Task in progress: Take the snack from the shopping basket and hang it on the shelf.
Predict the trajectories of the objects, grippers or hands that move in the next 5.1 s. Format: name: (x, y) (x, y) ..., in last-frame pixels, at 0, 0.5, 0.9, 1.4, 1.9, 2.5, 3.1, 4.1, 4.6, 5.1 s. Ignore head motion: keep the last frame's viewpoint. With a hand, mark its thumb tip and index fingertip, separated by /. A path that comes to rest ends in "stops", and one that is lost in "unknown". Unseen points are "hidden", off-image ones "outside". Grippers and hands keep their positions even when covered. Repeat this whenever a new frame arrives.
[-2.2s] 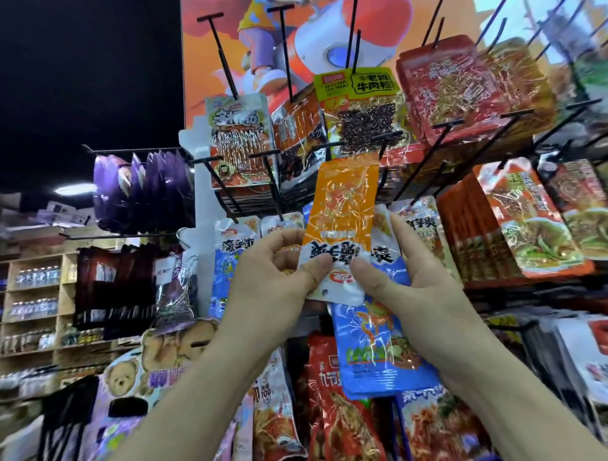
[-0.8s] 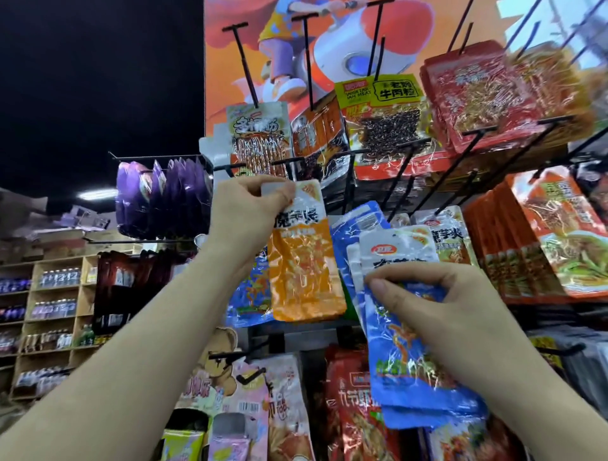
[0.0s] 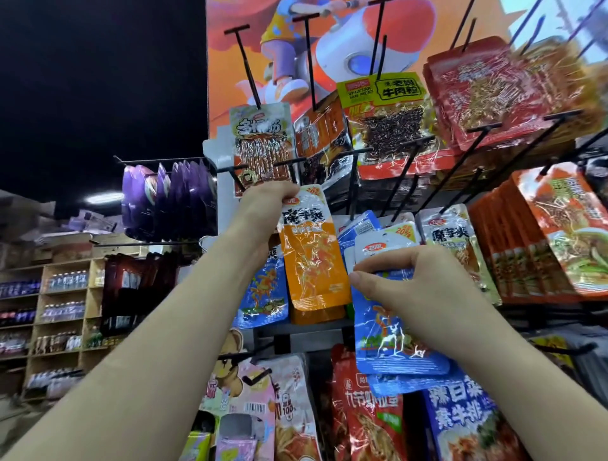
orange konjac snack packet: (312, 249) (290, 251) (312, 269) (280, 263) stops
blue konjac snack packet: (394, 299) (375, 289) (392, 285) (397, 276) (375, 256) (302, 325) (222, 274) (229, 239) (239, 239) (250, 242)
blue konjac snack packet: (413, 382) (393, 366) (408, 359) (415, 365) (389, 365) (369, 372) (354, 343) (300, 336) (303, 328) (315, 330)
blue konjac snack packet: (359, 233) (346, 230) (355, 228) (368, 196) (352, 217) (327, 247) (317, 247) (221, 285) (217, 291) (232, 289)
left hand: (299, 187)/(303, 194) (299, 186)/(293, 186) (300, 249)/(290, 205) (321, 228)/(309, 234) (380, 302)/(375, 267) (278, 255)/(288, 260) (229, 212)/(230, 212) (244, 201)/(247, 203) (241, 199)/(247, 206) (248, 228)/(232, 210)
right hand: (348, 271)/(354, 279) (340, 267)/(340, 271) (378, 260)/(360, 251) (369, 259)/(405, 213) (362, 262)/(365, 242) (328, 345)/(332, 298) (339, 291)/(340, 276) (252, 309)/(252, 305) (245, 308)/(264, 302) (260, 307)/(263, 305)

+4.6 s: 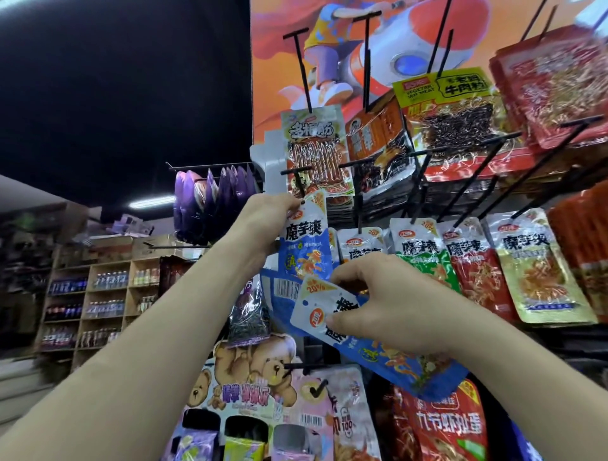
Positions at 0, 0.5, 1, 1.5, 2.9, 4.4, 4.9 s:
blue konjac snack packet: (306, 242) (315, 246) (304, 267) (328, 279) stops
blue konjac snack packet: (378, 340) (393, 344) (447, 324) (433, 315) (321, 407) (263, 223) (268, 228)
blue konjac snack packet: (285, 297) (300, 295) (377, 238) (379, 228) (403, 308) (309, 259) (312, 267)
left hand: (299, 202)/(306, 209) (306, 232)/(289, 213) (295, 219)/(300, 230) (298, 228)/(286, 231) (418, 349)/(386, 315) (292, 200)/(296, 221) (293, 213)/(288, 231)
right hand: (316, 316)/(332, 310) (331, 315)/(332, 313) (402, 276)/(396, 274) (404, 267)/(401, 263) (406, 273)/(401, 280) (300, 239)/(300, 187) (303, 251)/(313, 202)

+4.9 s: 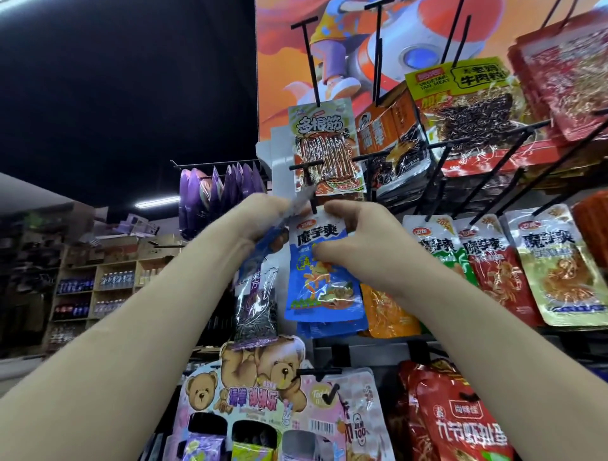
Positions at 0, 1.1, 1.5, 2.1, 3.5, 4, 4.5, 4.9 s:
blue konjac snack packet: (275, 226) (338, 301) (326, 291) (319, 262) (323, 278) (323, 278) hidden hidden
blue konjac snack packet: (323, 266) hidden hidden (337, 331) hidden hidden hidden hidden
left hand: (302, 210)/(298, 229) (321, 245)/(324, 260) (303, 221)/(307, 223) (319, 200)/(319, 207) (301, 246)/(306, 223) unknown
right hand: (314, 249)/(323, 198) (339, 230)/(346, 227) (318, 284)/(332, 212) (322, 267)/(318, 234) (452, 285)/(442, 293) unknown

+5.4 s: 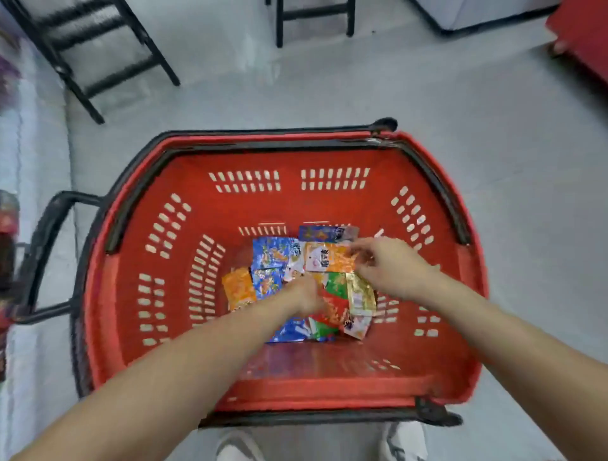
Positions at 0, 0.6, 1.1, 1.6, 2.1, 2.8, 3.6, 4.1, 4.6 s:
blue konjac snack packet: hidden hidden hidden (308, 283) (281, 206) outside hidden hidden hidden
green konjac snack packet: hidden hidden (329, 285) (359, 295) (306, 222) hidden hidden hidden hidden
red konjac snack packet: (334, 312) (322, 270) (333, 252) (341, 241) (326, 202) hidden hidden hidden hidden
bunch of green and red snack packets: hidden (339, 255) (318, 250) (358, 226) (348, 215) hidden hidden hidden hidden
left hand: (331, 309)/(318, 304) (307, 246)/(324, 244) (289, 319)/(301, 287) (288, 267)/(292, 266) (256, 233)/(262, 236) (20, 133)/outside unknown
right hand: (357, 264)/(342, 255) (330, 273)/(321, 239) (348, 248)/(341, 238) (352, 236)/(348, 230) (326, 223)/(320, 201) unknown

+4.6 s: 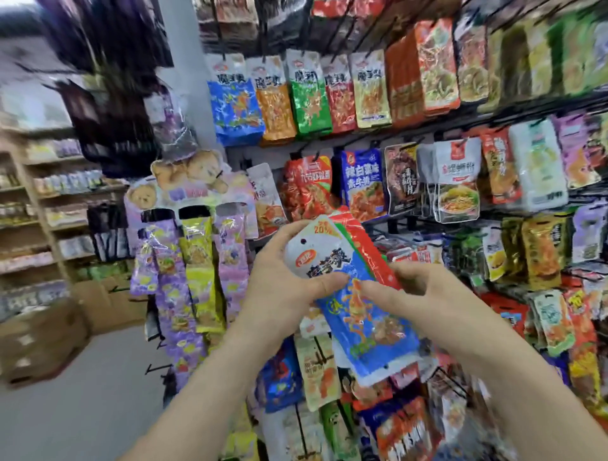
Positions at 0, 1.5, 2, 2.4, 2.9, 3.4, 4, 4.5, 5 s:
blue konjac snack packet: (350, 297) (363, 95) (257, 113) (241, 83) (227, 74) (237, 85) (233, 99) (242, 60) (242, 60)
green konjac snack packet: hidden (409, 61) (314, 89) (281, 66) (269, 75) (275, 80) (291, 74) (294, 72) (255, 34)
red konjac snack packet: (366, 249) (396, 77) hidden hidden hidden hidden (311, 68) (320, 71) (329, 74)
left hand: (350, 277)/(323, 225) (332, 74)/(333, 45) (240, 82)/(236, 41) (227, 22)/(229, 25) (218, 23)/(220, 31) (227, 48)/(212, 24) (234, 90)/(221, 54) (270, 92)/(283, 76) (232, 34)/(233, 12)
right hand: (362, 287)/(363, 283) (376, 78)/(384, 28) (289, 87)/(283, 84) (240, 58)/(242, 60) (242, 64)/(247, 72) (252, 66)/(254, 76) (277, 67)/(290, 21) (301, 47)/(288, 45) (328, 43)/(314, 43)

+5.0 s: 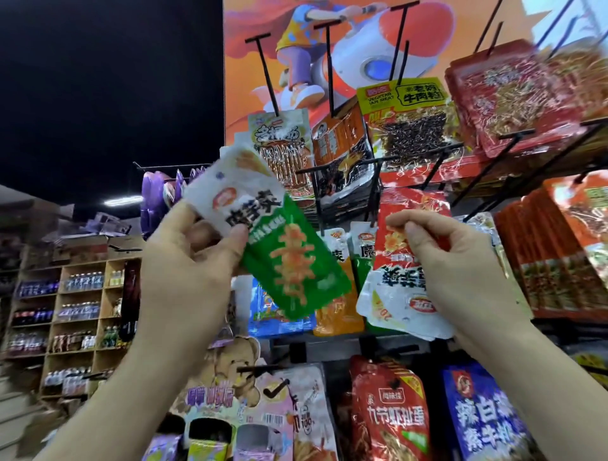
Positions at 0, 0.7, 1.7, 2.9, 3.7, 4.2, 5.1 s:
green konjac snack packet: (271, 233) (420, 272) (417, 251) (510, 246) stops
red konjac snack packet: (409, 261) (473, 324) (470, 313) (507, 264) (494, 325) (515, 302) (461, 244)
bunch of green and red snack packets: hidden hidden hidden (552, 242) (560, 261) (586, 281) (530, 284)
left hand: (255, 227)/(252, 205) (379, 207)/(378, 209) (374, 195)/(375, 200) (563, 283)/(488, 250) (442, 274)/(464, 235) (455, 231)/(451, 236) (446, 182)/(440, 189)
right hand: (404, 221)/(380, 224) (411, 280)/(401, 282) (428, 253)/(412, 256) (494, 232)/(525, 186) (537, 294)/(491, 282) (527, 295)/(546, 302) (500, 246)/(492, 272)

